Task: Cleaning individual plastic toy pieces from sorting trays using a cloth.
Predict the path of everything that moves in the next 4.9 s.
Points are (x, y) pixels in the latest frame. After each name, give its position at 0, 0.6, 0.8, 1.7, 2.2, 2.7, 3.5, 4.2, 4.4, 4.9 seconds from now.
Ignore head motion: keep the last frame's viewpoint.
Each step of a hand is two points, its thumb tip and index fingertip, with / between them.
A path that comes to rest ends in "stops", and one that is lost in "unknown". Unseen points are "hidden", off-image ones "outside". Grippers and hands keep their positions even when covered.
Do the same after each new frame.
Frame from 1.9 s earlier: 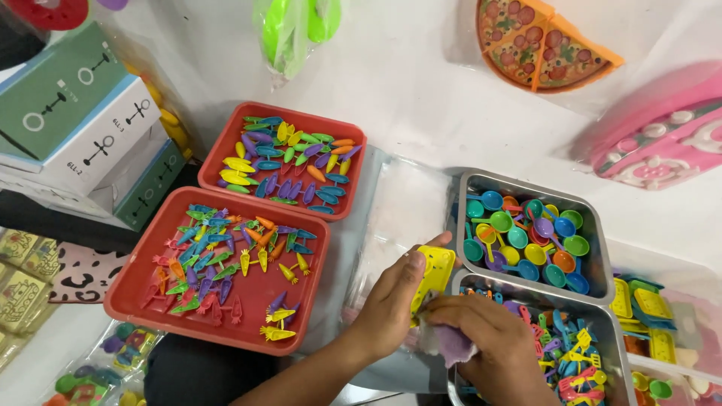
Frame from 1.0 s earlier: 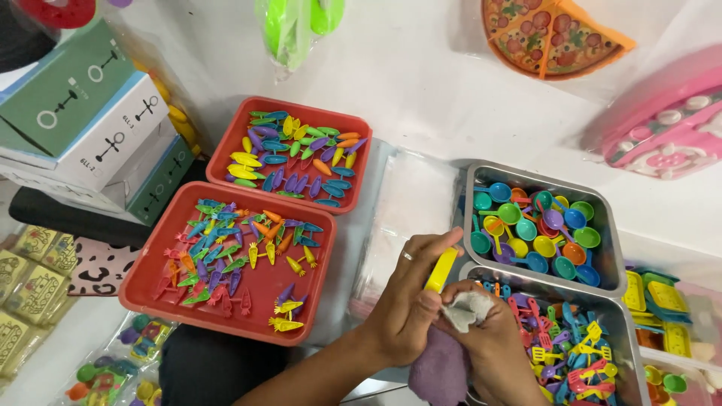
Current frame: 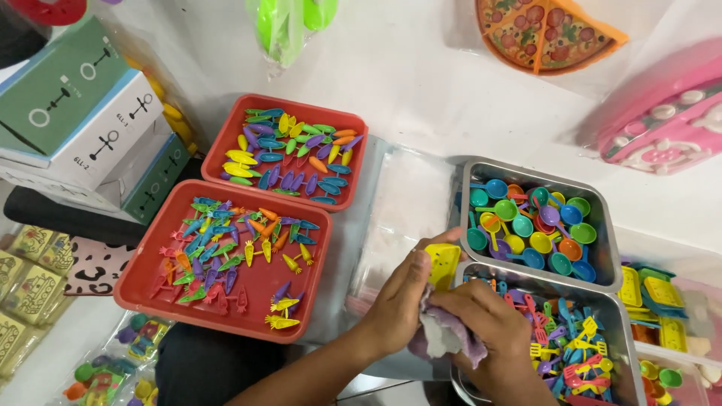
yellow toy stove with blue burners: (441, 267) (440, 267) (434, 273) (432, 267) (432, 266) (432, 281) (423, 261) (418, 262) (423, 263) (425, 263)
purple cleaning cloth: (447, 332) (448, 327) (465, 312) (441, 332) (453, 320) (476, 294) (443, 328) (448, 345) (442, 343) (441, 332)
left hand: (421, 254)/(459, 235) (422, 252)/(461, 235) (421, 249)/(461, 231) (409, 245)/(457, 234) (417, 246)/(456, 226) (427, 250)/(459, 240) (404, 235)/(446, 218) (391, 242)/(434, 211) (394, 247)/(440, 213) (400, 250)/(446, 218)
right hand: (448, 340)/(435, 297) (450, 337)/(433, 296) (454, 325)/(451, 283) (437, 334)/(423, 302) (456, 333)/(439, 285) (473, 309)/(459, 265) (445, 349)/(421, 297) (437, 328)/(427, 300) (434, 349)/(418, 309) (435, 342)/(419, 300)

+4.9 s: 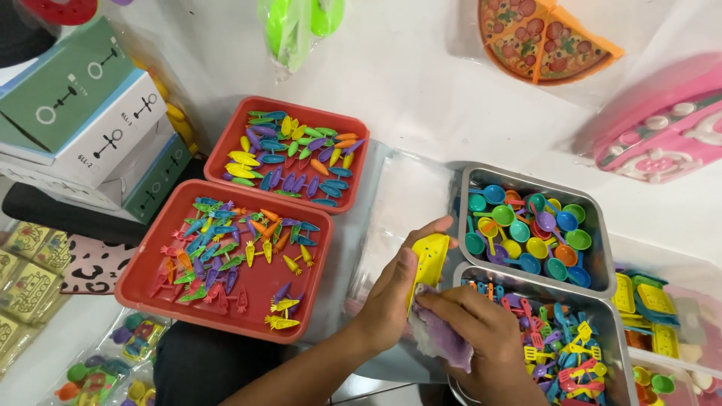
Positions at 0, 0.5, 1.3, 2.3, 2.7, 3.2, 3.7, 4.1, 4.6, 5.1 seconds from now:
yellow toy stove with blue burners: (428, 266) (435, 268) (442, 278) (451, 276) (436, 300) (426, 284) (426, 265) (422, 262) (409, 241) (422, 246)
purple cleaning cloth: (440, 335) (458, 319) (462, 323) (467, 320) (468, 306) (501, 300) (464, 301) (519, 275) (432, 268) (437, 273)
left hand: (404, 252)/(448, 223) (418, 263)/(455, 230) (431, 265)/(468, 243) (446, 277)/(479, 256) (433, 262)/(472, 252) (437, 263)/(434, 233) (405, 237)/(429, 220) (404, 237)/(426, 218) (390, 236)/(436, 227) (424, 259)/(440, 227)
right hand: (434, 346)/(420, 303) (450, 332)/(444, 284) (462, 326)/(456, 280) (453, 323)/(456, 282) (464, 321)/(460, 274) (499, 284)/(506, 264) (473, 307)/(461, 264) (534, 266)/(559, 254) (412, 341)/(432, 270) (453, 322)/(424, 267)

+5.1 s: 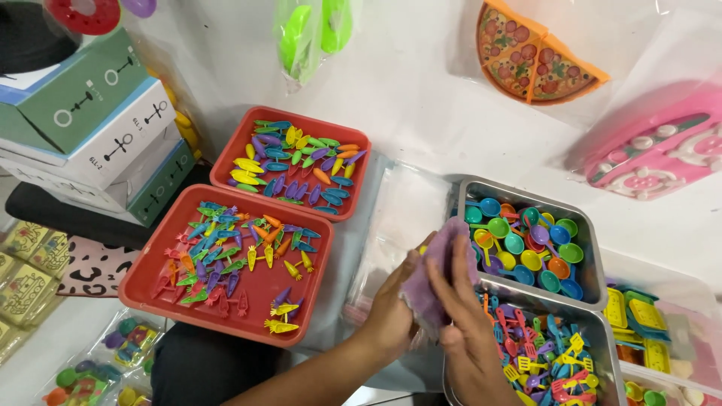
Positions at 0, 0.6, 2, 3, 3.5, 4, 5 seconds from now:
yellow toy stove with blue burners: (423, 250) hidden (421, 244) (415, 310) (426, 306) (405, 264) (413, 242)
purple cleaning cloth: (438, 276) (431, 267) (443, 272) (437, 271) (448, 268) (429, 274) (422, 275)
left hand: (425, 262)/(441, 232) (408, 247)/(431, 233) (403, 249)/(441, 254) (413, 253)/(441, 232) (430, 260)/(438, 303) (390, 232)/(426, 218) (385, 245)/(434, 221)
right hand: (453, 322)/(425, 270) (521, 313)/(549, 348) (376, 403)/(375, 343) (434, 308)/(432, 271) (447, 308)/(447, 269) (439, 322)/(430, 277) (420, 329)/(416, 286)

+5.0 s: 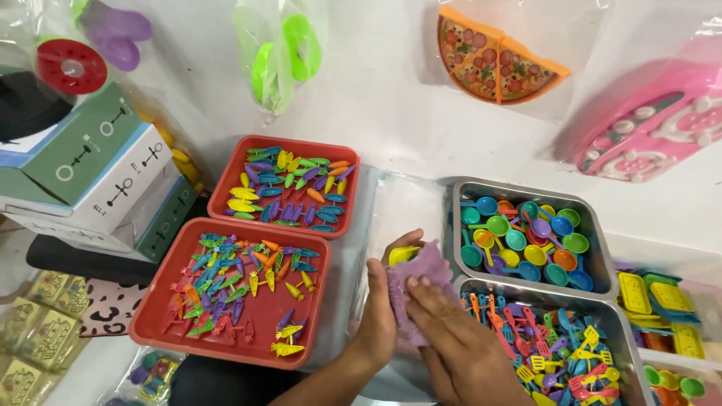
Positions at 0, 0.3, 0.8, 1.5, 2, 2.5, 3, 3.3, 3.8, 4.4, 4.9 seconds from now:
yellow toy stove with blue burners: (402, 257) (395, 256) (381, 261) (391, 263) (402, 333) (401, 342) (401, 332) (405, 308) (393, 273) hidden hidden
purple cleaning cloth: (417, 288) (410, 289) (408, 287) (416, 288) (419, 287) (420, 289) (419, 287) (426, 282) (404, 311) (410, 292) (445, 298)
left hand: (371, 265)/(423, 233) (366, 254)/(409, 230) (347, 248)/(402, 227) (358, 253)/(416, 233) (371, 261)/(429, 249) (374, 263)/(433, 256) (375, 263)/(426, 243) (374, 263)/(424, 241) (359, 254)/(415, 232) (367, 250)/(420, 241) (420, 275)/(454, 277)
right hand: (421, 342)/(411, 300) (410, 348)/(399, 307) (414, 345)/(402, 296) (413, 349)/(404, 307) (422, 340)/(412, 292) (419, 346)/(412, 303) (427, 337)/(418, 291) (429, 320)/(425, 291) (411, 354)/(404, 318) (399, 355)/(402, 299) (446, 325)/(448, 297)

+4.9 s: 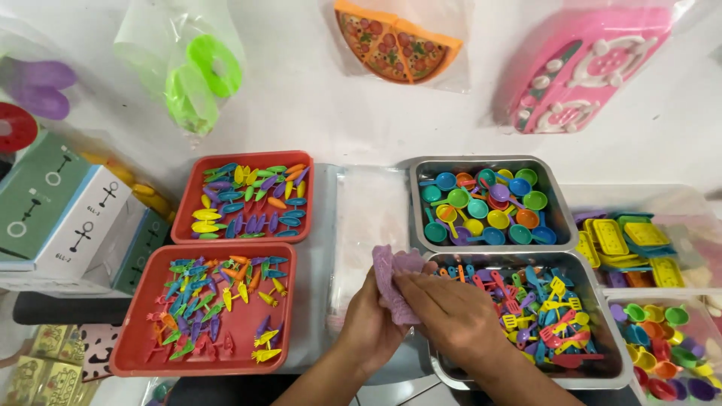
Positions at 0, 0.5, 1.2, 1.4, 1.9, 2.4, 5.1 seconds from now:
yellow toy stove with blue burners: hidden (376, 267) (366, 294) (359, 291) (366, 293) (382, 270) (382, 270)
purple cleaning cloth: (397, 281) (456, 259) (435, 291) (430, 289) (420, 281) (428, 301) hidden
left hand: (382, 263)/(416, 260) (385, 248)/(377, 232) (415, 267)/(402, 278) (409, 273)/(397, 271) (408, 292)/(400, 247) (427, 304)/(423, 296) unknown
right hand: (403, 306)/(398, 279) (465, 241)/(462, 251) (452, 265)/(444, 276) (447, 276)/(446, 275) (444, 281)/(430, 257) (431, 307)/(428, 264) (696, 343)/(715, 344)

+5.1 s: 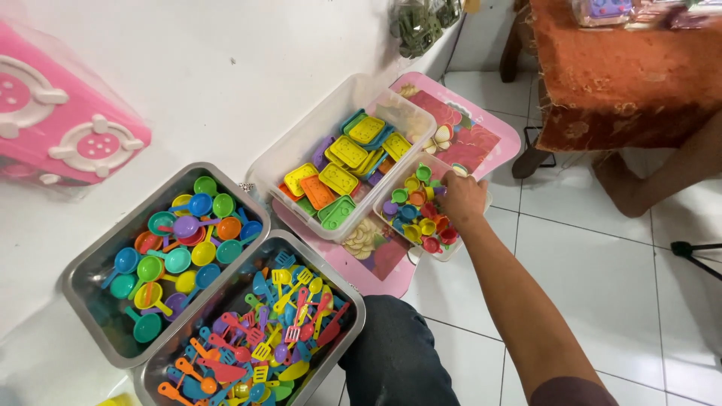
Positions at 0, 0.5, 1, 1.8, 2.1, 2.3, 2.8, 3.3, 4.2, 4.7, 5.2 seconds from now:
small purple toy cup: hidden (269, 277) outside outside outside outside outside outside outside outside outside
right hand: (438, 194)/(447, 184) (283, 303)/(269, 262) outside outside outside outside outside outside outside outside outside

